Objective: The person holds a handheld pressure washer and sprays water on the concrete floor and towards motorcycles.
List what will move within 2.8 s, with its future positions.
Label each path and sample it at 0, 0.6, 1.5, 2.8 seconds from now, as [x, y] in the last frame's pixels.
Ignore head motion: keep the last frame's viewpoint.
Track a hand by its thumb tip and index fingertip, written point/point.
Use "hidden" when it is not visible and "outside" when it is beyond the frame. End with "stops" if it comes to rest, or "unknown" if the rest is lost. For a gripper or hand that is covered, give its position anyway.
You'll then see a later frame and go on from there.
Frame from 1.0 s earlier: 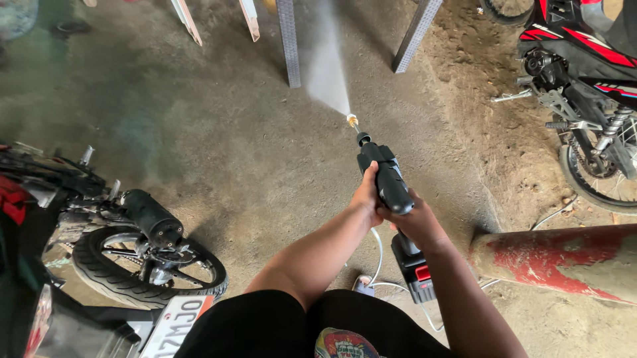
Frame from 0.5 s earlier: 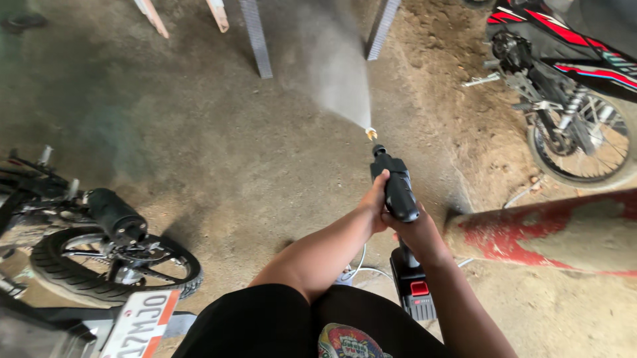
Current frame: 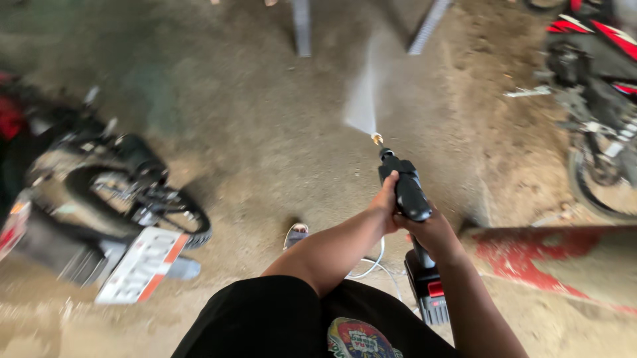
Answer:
black cordless pressure washer: [410, 196] [318, 182] [304, 178] [245, 211]
left hand: [395, 170]/[415, 187] [292, 161]/[320, 168] [281, 153]/[311, 166] [210, 201]/[248, 190]
right hand: [396, 219]/[400, 208] [308, 206]/[316, 191] [291, 204]/[299, 191] [237, 250]/[234, 226]

